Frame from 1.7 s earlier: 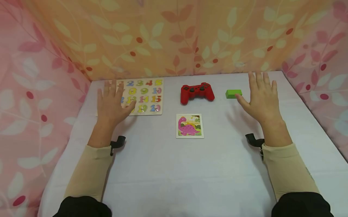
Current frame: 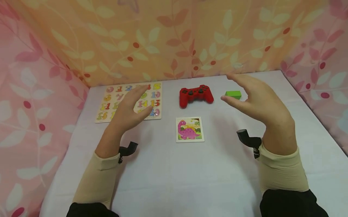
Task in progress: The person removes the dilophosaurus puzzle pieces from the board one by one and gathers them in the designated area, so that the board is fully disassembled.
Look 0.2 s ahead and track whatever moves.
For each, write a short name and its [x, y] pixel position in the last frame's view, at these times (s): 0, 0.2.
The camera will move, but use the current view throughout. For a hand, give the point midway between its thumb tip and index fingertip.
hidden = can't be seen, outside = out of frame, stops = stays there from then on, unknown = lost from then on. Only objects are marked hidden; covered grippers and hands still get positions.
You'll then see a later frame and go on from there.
right hand: [224, 87] [215, 89]

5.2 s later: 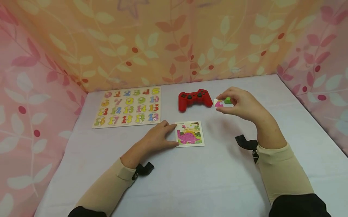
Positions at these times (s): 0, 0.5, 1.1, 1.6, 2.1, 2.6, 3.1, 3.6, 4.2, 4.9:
puzzle piece with pink dinosaur head: [219, 104] [217, 113] [214, 121] stops
pale puzzle piece with pink spot: [189, 127] [189, 127] [189, 127] [189, 127] [189, 127] [189, 127] [189, 127] [187, 127] [190, 122] [197, 111]
right hand: [217, 106] [216, 114] [213, 122] [215, 115] [210, 108] [188, 121] [184, 130] [186, 129] [188, 125] [195, 114]

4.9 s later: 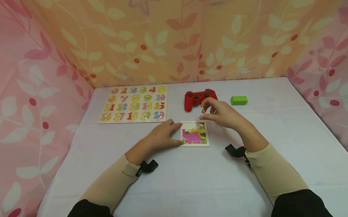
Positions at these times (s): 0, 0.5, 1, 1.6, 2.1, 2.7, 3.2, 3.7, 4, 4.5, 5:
pale puzzle piece with pink spot: [204, 111] [221, 103] [229, 103] [238, 110] [230, 118] [227, 120] [227, 120] [227, 121] stops
right hand: [201, 114] [217, 106] [226, 104] [234, 111] [229, 119] [225, 122] [225, 122] [225, 122] [226, 122] [230, 116] [238, 104]

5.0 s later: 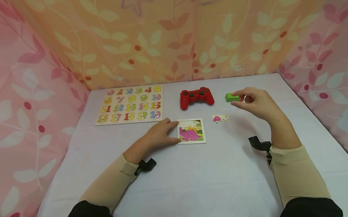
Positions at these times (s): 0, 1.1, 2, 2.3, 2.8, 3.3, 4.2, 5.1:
puzzle piece with green foliage: [197, 124] [197, 124] [197, 124] [197, 124] [198, 124] [199, 124] [198, 122] [207, 110]
right hand: [232, 101] [206, 107] [195, 126] [194, 128] [195, 128] [194, 126] [195, 124] [205, 113]

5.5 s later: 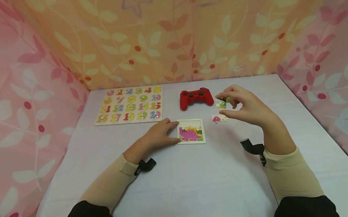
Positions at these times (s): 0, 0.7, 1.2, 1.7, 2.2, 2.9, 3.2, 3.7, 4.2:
puzzle piece with green foliage: [221, 104] [244, 98] [240, 104] [235, 112] [230, 118] stops
right hand: [219, 107] [242, 100] [240, 106] [234, 113] [229, 118] [229, 119] [231, 114] [235, 101] [232, 101]

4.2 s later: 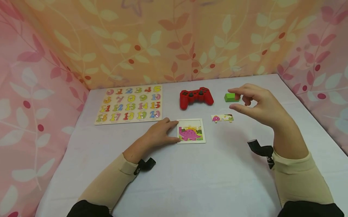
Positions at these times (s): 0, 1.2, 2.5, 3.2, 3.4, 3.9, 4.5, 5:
puzzle piece with pink dinosaur neck: [183, 131] [183, 131] [183, 131] [185, 130] [185, 130] [186, 130] [186, 124] [192, 117]
right hand: [231, 101] [187, 122] [184, 132] [185, 132] [185, 132] [185, 131] [184, 127] [191, 119]

